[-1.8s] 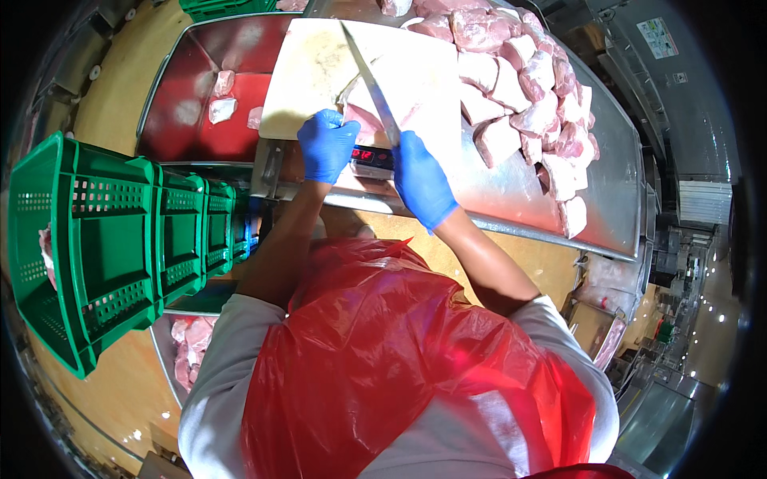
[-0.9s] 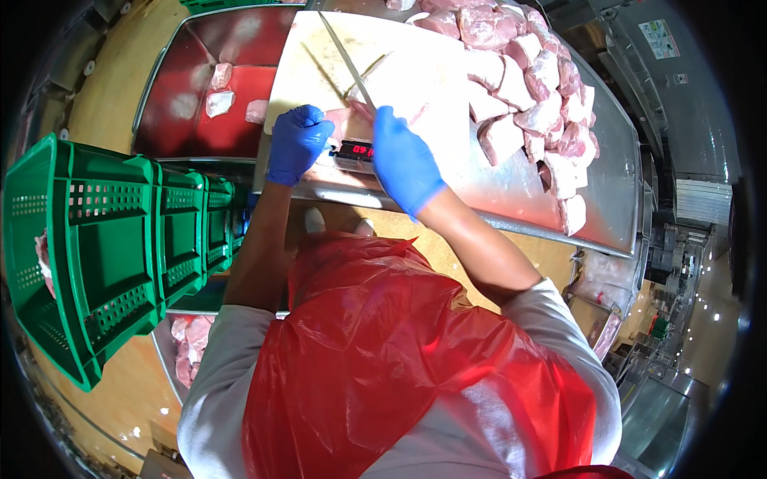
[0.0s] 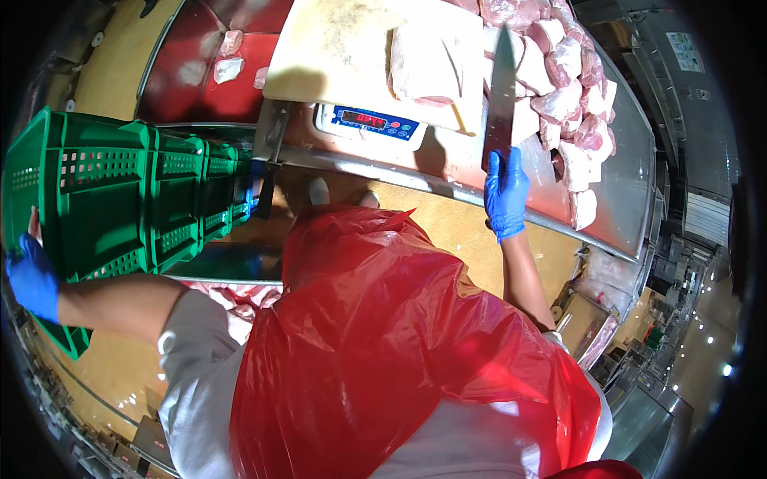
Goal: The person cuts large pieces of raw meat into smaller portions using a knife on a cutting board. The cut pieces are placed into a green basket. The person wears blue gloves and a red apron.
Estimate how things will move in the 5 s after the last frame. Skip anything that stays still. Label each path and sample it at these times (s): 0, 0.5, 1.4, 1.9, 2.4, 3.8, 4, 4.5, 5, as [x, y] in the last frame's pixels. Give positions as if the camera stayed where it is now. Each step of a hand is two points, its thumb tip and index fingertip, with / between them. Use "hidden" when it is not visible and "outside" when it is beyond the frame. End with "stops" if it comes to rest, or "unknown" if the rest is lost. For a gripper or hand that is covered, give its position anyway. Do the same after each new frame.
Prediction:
large kitchen knife: [500, 120] [462, 86] [412, 98] [461, 137] [404, 90] [440, 95] [485, 122] [386, 68] [497, 61]
thin pork trimming: hidden hidden [417, 102] [394, 94] [397, 100] hidden [420, 91] [366, 72] hidden
right hand: [493, 153]/[499, 148] [465, 123]/[471, 120] [445, 137]/[447, 124] [492, 173]/[493, 164] [428, 131]/[432, 115] [449, 105]/[439, 93] [505, 138]/[500, 125] [416, 125]/[416, 117] [491, 75]/[480, 73]

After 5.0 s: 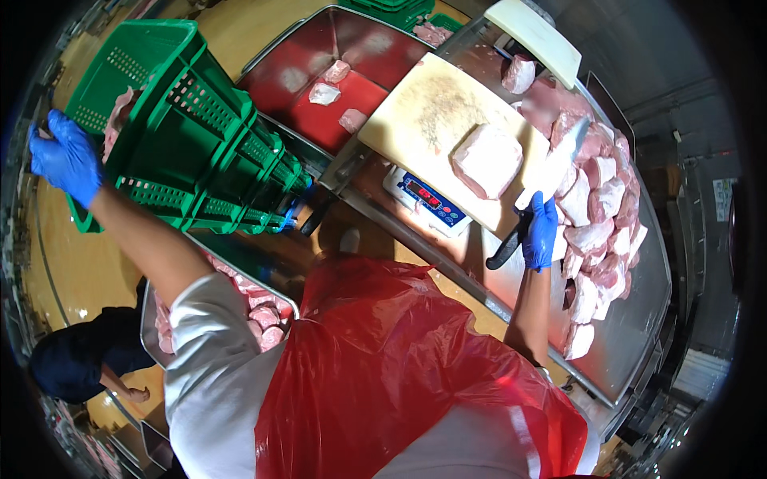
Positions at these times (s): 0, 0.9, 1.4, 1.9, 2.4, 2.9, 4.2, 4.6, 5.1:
large kitchen knife: [545, 182] [493, 135] [545, 284] [517, 386] [483, 373] [518, 349] [558, 247] [530, 241] [441, 131]
squarish fat-capped pork chunk: [487, 160] [409, 139] [380, 94] stops
long fat-capped pork chunk: [549, 242] [549, 242] [549, 242] [553, 241] [537, 227] [530, 213] [466, 161] [472, 136] [472, 132]
left hand: [61, 109]/[53, 119] [404, 105]/[423, 107] [479, 96]/[485, 82] [545, 264]/[556, 232] [530, 244]/[533, 223] [521, 224]/[528, 211] [457, 126]/[494, 123] [442, 149]/[442, 126] [428, 164]/[422, 167]
right hand: [536, 193]/[529, 189] [493, 142]/[482, 120] [543, 290]/[540, 278] [511, 385]/[508, 376] [478, 371]/[470, 365] [506, 353]/[500, 347] [542, 261]/[539, 263] [514, 266]/[516, 266] [457, 163]/[464, 157]

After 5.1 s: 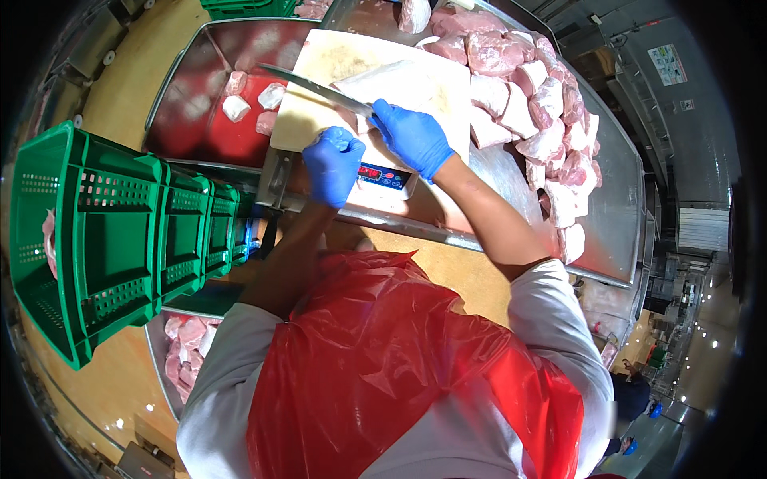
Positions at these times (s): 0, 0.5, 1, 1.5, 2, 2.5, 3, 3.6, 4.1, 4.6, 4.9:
large kitchen knife: [350, 103] [463, 124] [428, 142] [377, 119] [418, 149] [432, 151] [488, 169] [504, 201] [363, 98] [428, 204] [361, 110]
long fat-capped pork chunk: [383, 87] [383, 87] [383, 87] [383, 87] [383, 87] [383, 87] [383, 87] [391, 106] [390, 98] stops
thin pork trimming: [348, 116] [361, 118] [354, 112] [349, 116] [349, 127] [321, 146] hidden hidden hidden hidden hidden
left hand: [351, 141]/[346, 147] [386, 152]/[386, 143] [366, 137]/[368, 136] [349, 129]/[347, 135] [346, 153]/[344, 152] [308, 146]/[300, 144] unknown
right hand: [380, 128]/[384, 119] [477, 151]/[484, 150] [454, 162]/[455, 153] [406, 138]/[402, 126] [442, 175]/[438, 162] [454, 165]/[446, 154] [479, 193]/[482, 186] [487, 229]/[495, 218] [361, 135]/[371, 118] [456, 241]/[451, 224] [374, 150]/[376, 127]

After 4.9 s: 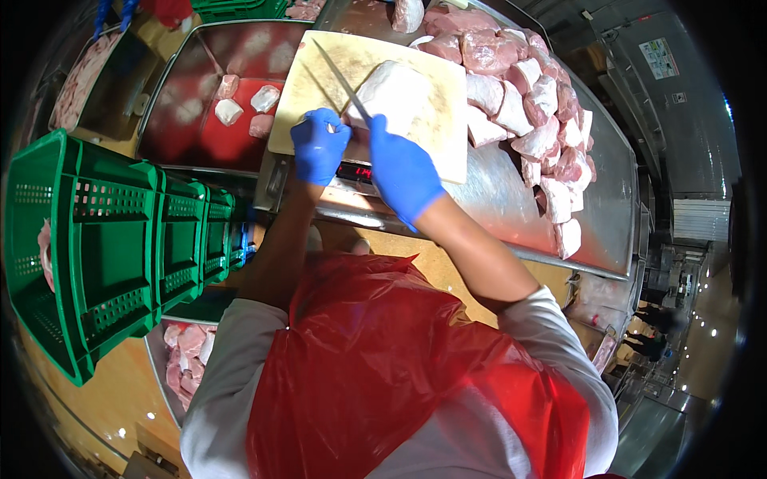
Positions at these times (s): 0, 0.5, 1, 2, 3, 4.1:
large kitchen knife: [363, 113] [438, 198] [362, 124] [446, 142] [491, 161] [488, 148]
long fat-capped pork chunk: [389, 96] [389, 96] [389, 96] [386, 105] [386, 102] [409, 93]
thin pork trimming: [356, 135] [218, 130] [233, 90] hidden hidden hidden
left hand: [343, 122]/[335, 120] [214, 140]/[209, 138] [211, 106]/[219, 80] [388, 137]/[370, 128] unknown
right hand: [377, 152]/[379, 130] [474, 228]/[464, 213] [395, 149]/[385, 130] [460, 176]/[464, 166] [488, 193]/[492, 180] [482, 182]/[489, 176]

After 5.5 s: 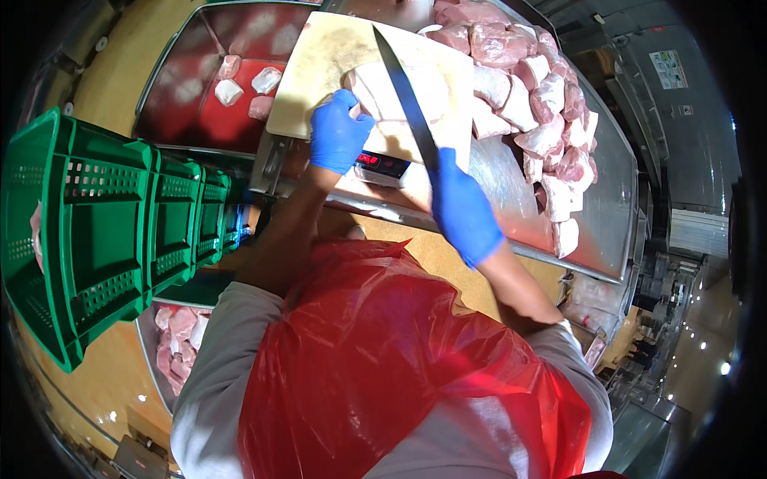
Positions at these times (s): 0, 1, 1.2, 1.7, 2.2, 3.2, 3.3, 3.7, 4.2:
large kitchen knife: [421, 132] [472, 124] [441, 87] [369, 99] [429, 185] [395, 155] [434, 190] [465, 121] outside
long fat-capped pork chunk: [395, 92] [395, 92] [387, 98] [398, 98] [398, 98] [398, 98] [398, 98] [394, 99] [191, 61]
thin pork trimming: hidden hidden hidden [355, 118] [355, 118] [343, 124] [272, 104] [34, 228] hidden
right hand: [433, 185]/[439, 162] [458, 137]/[459, 131] [436, 91]/[436, 87] [372, 136]/[380, 122] [453, 224]/[452, 210] [425, 193]/[425, 180] [460, 221]/[460, 210] [464, 127]/[451, 120] outside

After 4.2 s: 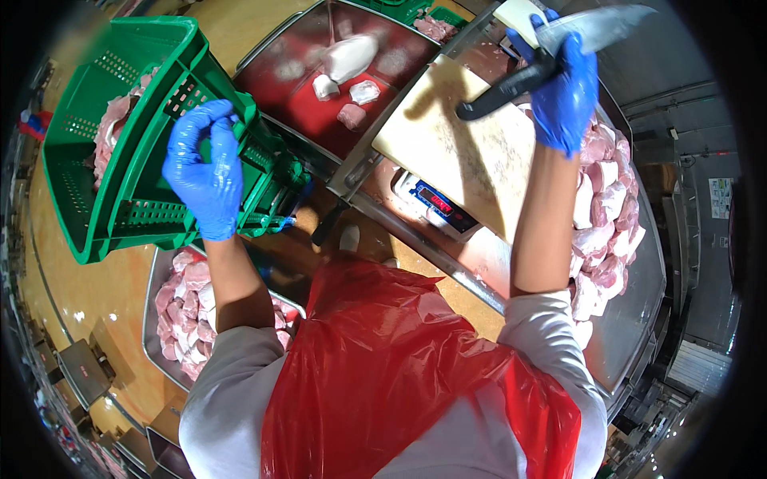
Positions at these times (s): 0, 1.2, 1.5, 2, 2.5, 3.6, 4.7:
large kitchen knife: [554, 50] [583, 367] [558, 386] [534, 415] [578, 336] [554, 273] [552, 211]
pink pork chunk with patchy fat: [609, 205] [609, 205] [609, 205] [608, 198] [587, 231] [516, 161] [506, 163]
left hand: [223, 119]/[223, 104] [533, 281]/[540, 277] [583, 234]/[588, 214] [594, 206]/[590, 186] [566, 223]/[572, 192] [489, 176]/[508, 130] [452, 155]/[454, 142]
right hand: [571, 41]/[558, 23] [572, 371]/[571, 366] [548, 390]/[546, 386] [526, 416]/[526, 413] [567, 345]/[568, 339] [542, 287]/[541, 280] [533, 239]/[540, 237]

